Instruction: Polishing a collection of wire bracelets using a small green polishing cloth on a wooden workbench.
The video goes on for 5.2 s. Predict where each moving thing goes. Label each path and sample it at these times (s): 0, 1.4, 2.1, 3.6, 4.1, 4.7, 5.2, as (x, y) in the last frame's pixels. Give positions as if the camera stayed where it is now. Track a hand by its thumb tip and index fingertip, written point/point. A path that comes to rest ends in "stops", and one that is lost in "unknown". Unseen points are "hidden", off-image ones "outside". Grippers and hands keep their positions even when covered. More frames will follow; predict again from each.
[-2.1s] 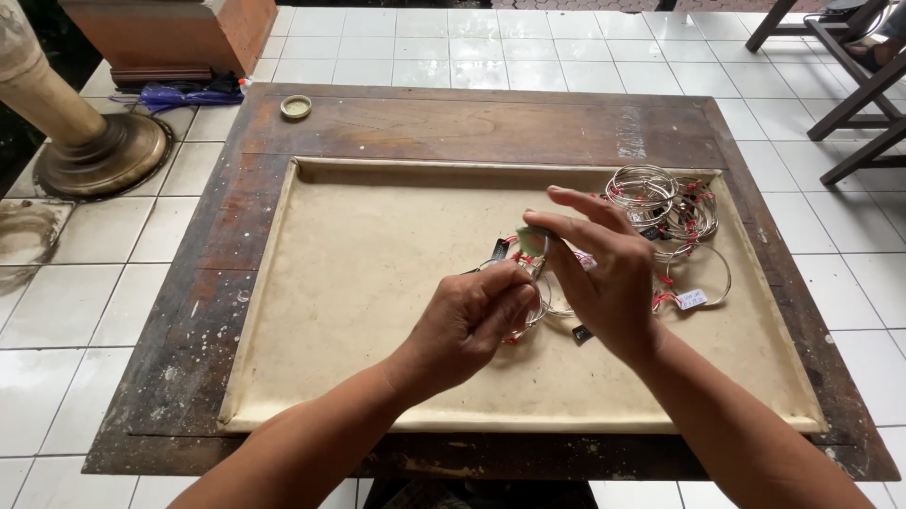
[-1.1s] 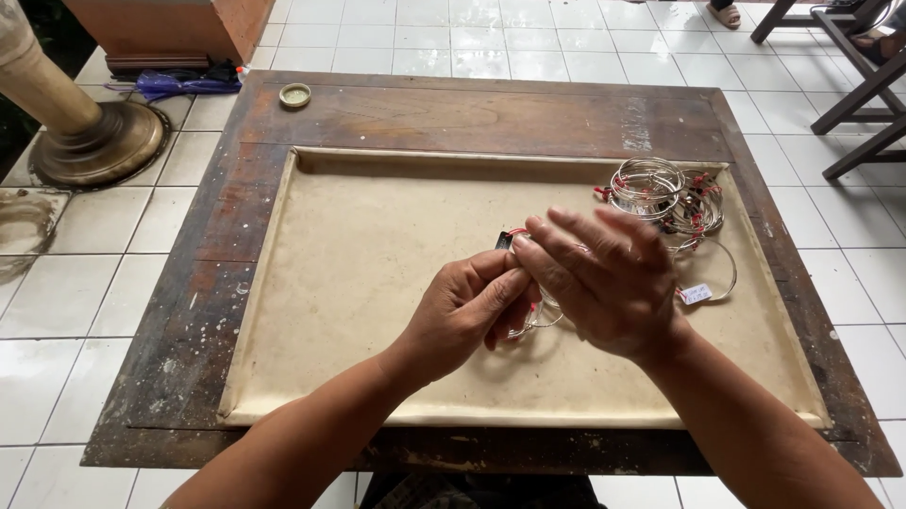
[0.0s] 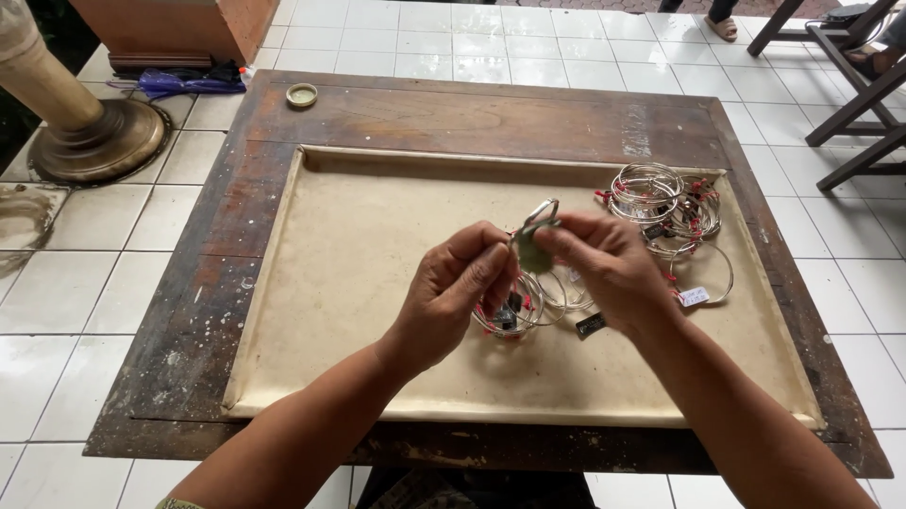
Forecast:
small green polishing cloth: (534, 249) (532, 240) hidden (527, 236) (525, 282) (644, 234) (675, 201)
silver wire bracelet with tag: (534, 226) (544, 247) hidden (535, 266) (536, 243) (516, 287) (511, 294)
silver wire bracelet set with red tie: (646, 194) (646, 194) (646, 194) (646, 194) (646, 194) (643, 196) (627, 212)
left hand: (502, 248)/(520, 267) (538, 287)/(538, 315) (525, 261)/(531, 299) (530, 276)/(531, 316) (514, 264)/(519, 278) (525, 303)/(501, 312) (533, 295)/(526, 273)
right hand: (541, 234)/(523, 231) (539, 229)/(527, 220) (534, 252)/(518, 240) (538, 241)/(519, 236) (515, 264)/(512, 279) (637, 232)/(629, 222) (674, 213)/(661, 193)

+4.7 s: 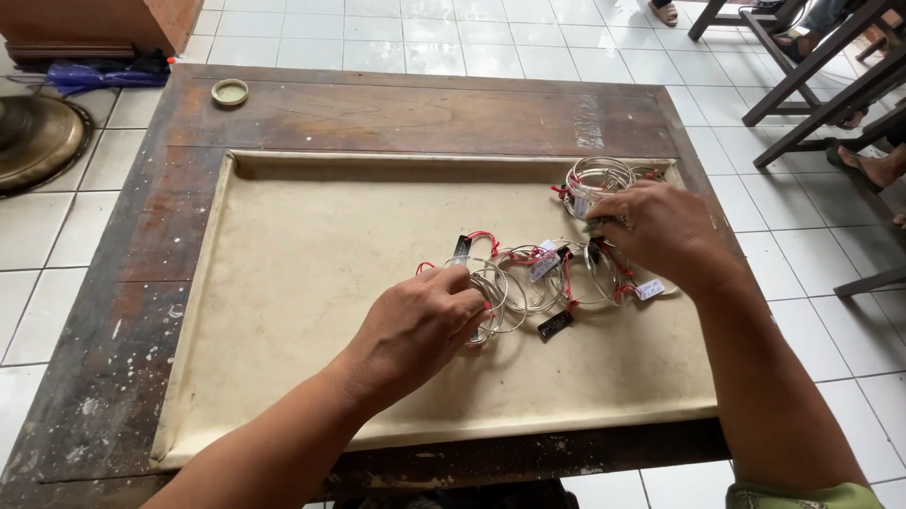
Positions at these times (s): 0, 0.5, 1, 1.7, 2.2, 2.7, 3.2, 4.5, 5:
small green polishing cloth: (600, 226) (629, 196) (542, 232) (498, 239) (505, 235) (498, 219) (516, 239) (511, 242) (496, 259)
silver wire bracelet set with red tie: (597, 188) (582, 208) (522, 270) (492, 280) (503, 266) (497, 258) (500, 262) (491, 261) (487, 250)
left hand: (485, 310)/(461, 321) (493, 304)/(484, 281) (497, 292)/(510, 281) (492, 288)/(504, 290) (507, 310)/(513, 307) (489, 295)/(499, 316) (492, 294)/(500, 316) (491, 296)/(507, 301) (478, 279)/(497, 296)
right hand: (594, 225)/(585, 214) (629, 208)/(614, 188) (551, 240)/(524, 217) (501, 262)/(483, 259) (493, 241)/(505, 237) (485, 233)/(508, 229) (510, 243)/(522, 258) (508, 242)/(523, 243) (493, 257)/(498, 266)

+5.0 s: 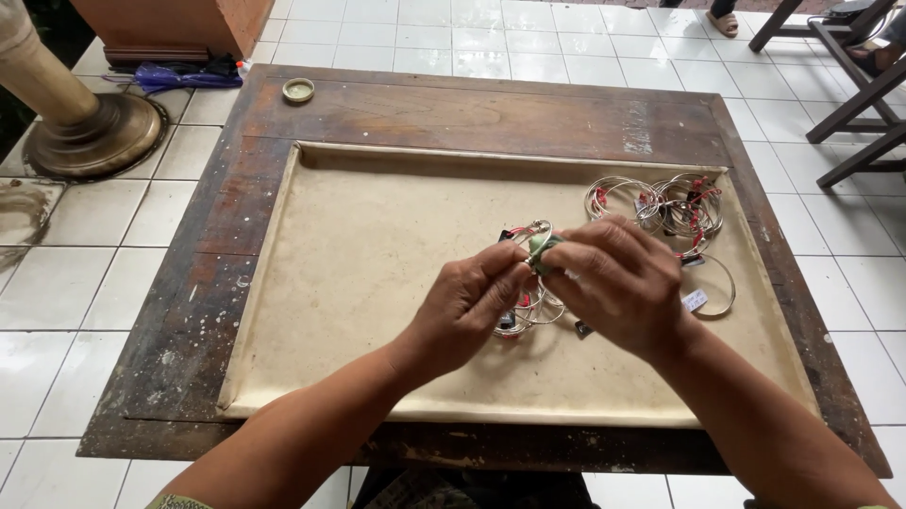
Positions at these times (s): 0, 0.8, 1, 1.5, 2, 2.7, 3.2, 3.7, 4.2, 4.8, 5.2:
small green polishing cloth: (542, 250) (514, 251) (504, 242) (517, 252) (539, 249) (531, 267) (529, 270) (528, 273) (511, 272) (515, 261) (498, 266)
silver wire bracelet set with red tie: (535, 240) (494, 233) (495, 229) (501, 226) (516, 244) (510, 245) (521, 239) (508, 248) (491, 235) (491, 237) (482, 238)
left hand: (525, 267)/(542, 286) (469, 202)/(500, 206) (479, 183)/(507, 166) (482, 174)/(504, 165) (534, 226)/(546, 204) (496, 201)/(520, 190) (529, 244)/(556, 214) (489, 203)/(520, 190) (460, 189)/(503, 175) (460, 192)/(509, 197) (454, 195)/(500, 203)
right hand: (539, 249)/(545, 257) (530, 268)/(520, 254) (512, 269)/(512, 245) (521, 257)/(518, 230) (550, 236)/(541, 250) (539, 265)/(531, 268) (550, 248)/(547, 255) (528, 270)/(528, 275) (507, 272)/(499, 262) (524, 268)/(521, 246) (500, 289)/(510, 268)

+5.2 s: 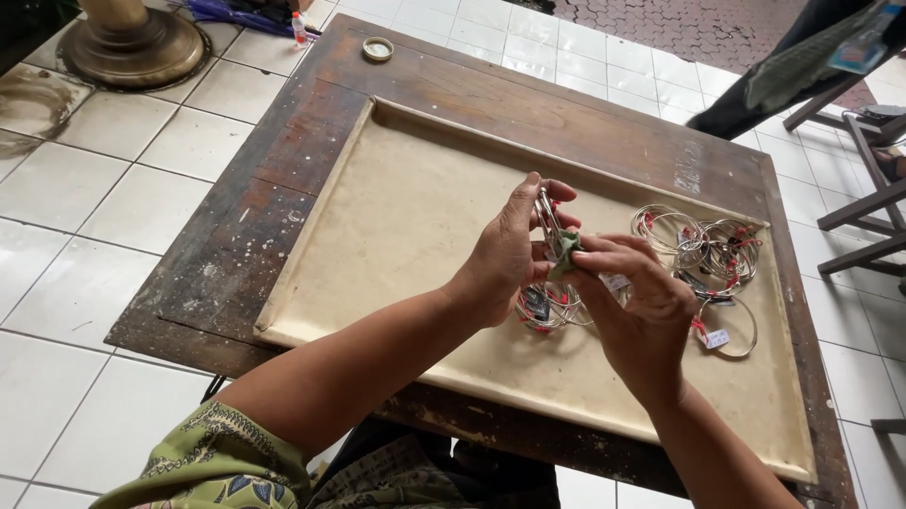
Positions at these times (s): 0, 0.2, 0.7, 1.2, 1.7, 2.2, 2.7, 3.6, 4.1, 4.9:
small green polishing cloth: (565, 252) (558, 254) (577, 249) (582, 235) (548, 258) (607, 241) (652, 199) (621, 217) (642, 210) (636, 236)
silver wire bracelet set with red tie: (549, 225) (548, 222) (569, 234) (545, 216) (550, 233) (592, 233) (608, 223) (628, 255) (608, 233) (628, 265)
left hand: (529, 178)/(566, 197) (530, 178)/(565, 206) (557, 204)/(570, 222) (517, 154)/(540, 201) (544, 182)/(549, 214) (594, 207)/(586, 248) (583, 201)/(588, 238) (622, 295)/(612, 305) (601, 232)/(613, 270) (626, 277)/(617, 320)
right hand: (561, 274)/(577, 256) (552, 283)/(560, 256) (582, 261)/(575, 253) (578, 263)/(579, 245) (548, 276)/(540, 262) (621, 250)/(620, 245) (649, 222)/(650, 202) (624, 230)/(619, 221) (660, 231)/(641, 208) (618, 238)/(639, 240)

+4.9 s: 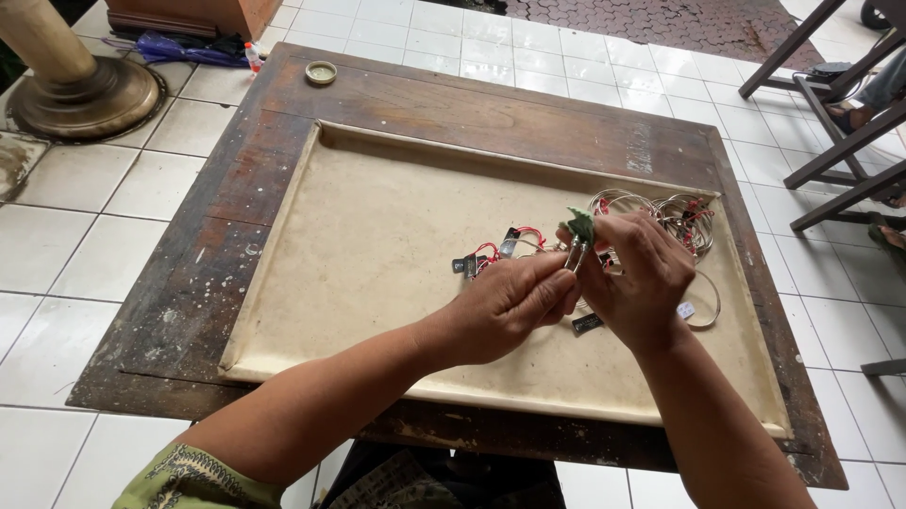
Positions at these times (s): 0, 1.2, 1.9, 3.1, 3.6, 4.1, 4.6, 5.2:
small green polishing cloth: (579, 226) (562, 229) (564, 223) (527, 215) (579, 223) (624, 229) (668, 229) (560, 235)
silver wire bracelet set with red tie: (573, 256) hidden hidden (507, 222) (506, 212) (571, 216) (632, 180) (517, 241)
left hand: (570, 268)/(570, 311) (562, 253)/(559, 287) (561, 244)/(569, 269) (512, 198)/(515, 190) (511, 195)/(511, 152) (601, 269)/(624, 208) (654, 298)/(637, 187) (524, 198)/(518, 195)
right hand: (563, 230)/(582, 230) (565, 236)/(561, 233) (576, 227)/(568, 229) (535, 239)/(525, 219) (529, 243)/(530, 230) (617, 253)/(600, 242) (613, 250)/(616, 257) (586, 231)/(565, 222)

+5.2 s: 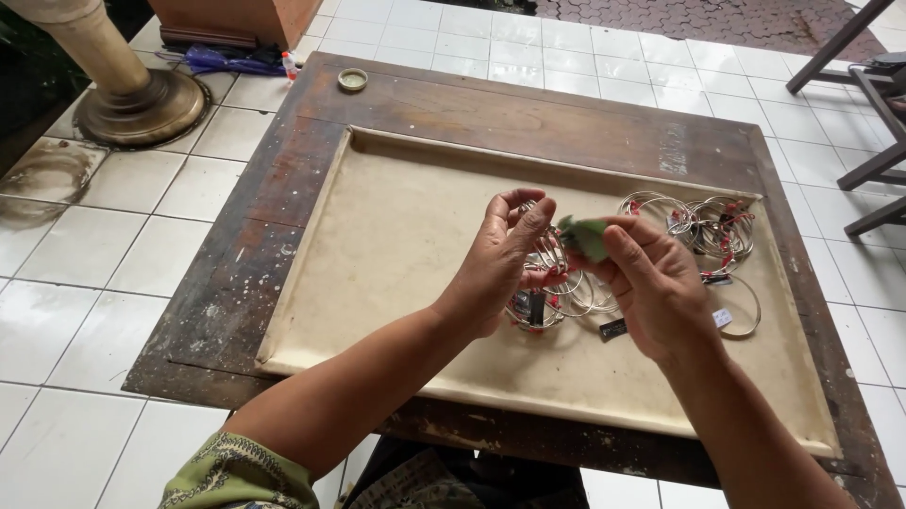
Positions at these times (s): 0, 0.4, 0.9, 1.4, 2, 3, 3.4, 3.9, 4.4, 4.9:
small green polishing cloth: (585, 238) (551, 255) (555, 253) (554, 255) (596, 215) (580, 211) (576, 212) (568, 228) (560, 245) (588, 222)
silver wire bracelet set with red tie: (541, 243) (542, 226) (544, 232) (538, 233) (574, 224) (563, 221) (562, 234) stops
left hand: (547, 199)/(543, 197) (556, 205)/(546, 190) (559, 207)/(561, 192) (557, 208)/(559, 209) (555, 222)/(570, 237) (550, 256)/(565, 260) (547, 263)/(554, 274) (562, 258)/(567, 284) (559, 269)/(562, 292) (539, 228)/(548, 259)
right hand: (612, 233)/(590, 224) (562, 266)/(553, 245) (560, 262)/(559, 256) (561, 248)/(552, 252) (607, 226)/(602, 213) (591, 209)/(567, 202) (593, 209)/(568, 201) (566, 236)/(546, 227) (572, 240)/(552, 225) (581, 240)/(571, 220)

